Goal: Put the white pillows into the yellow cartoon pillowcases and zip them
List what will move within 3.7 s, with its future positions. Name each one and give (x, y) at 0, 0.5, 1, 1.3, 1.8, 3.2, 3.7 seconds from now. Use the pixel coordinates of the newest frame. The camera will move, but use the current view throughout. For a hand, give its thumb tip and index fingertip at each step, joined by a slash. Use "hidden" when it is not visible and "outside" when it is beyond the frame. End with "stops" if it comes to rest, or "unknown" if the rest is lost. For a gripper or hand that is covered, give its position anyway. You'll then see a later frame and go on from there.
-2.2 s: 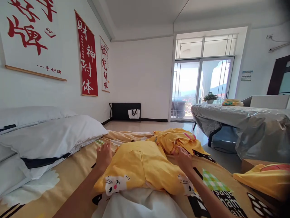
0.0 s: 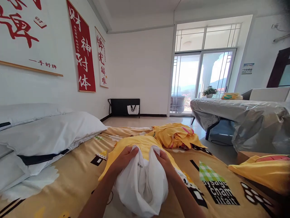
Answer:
white pillow: (142, 185) (142, 165) (144, 171) (137, 170) (136, 178) (140, 182) (146, 173)
yellow cartoon pillowcase: (140, 148) (140, 148) (140, 148) (140, 148) (140, 148) (139, 155) (140, 152)
left hand: (138, 150)/(137, 159) (142, 162)/(136, 172) (149, 169)/(145, 181) (146, 156)/(142, 166) (147, 166)/(146, 173) (141, 175)/(143, 170) (127, 162)/(131, 159)
right hand: (152, 151)/(151, 157) (147, 173)/(152, 178) (144, 181)/(144, 181) (143, 184)/(144, 170) (148, 187)/(143, 179) outside (152, 171)/(152, 174)

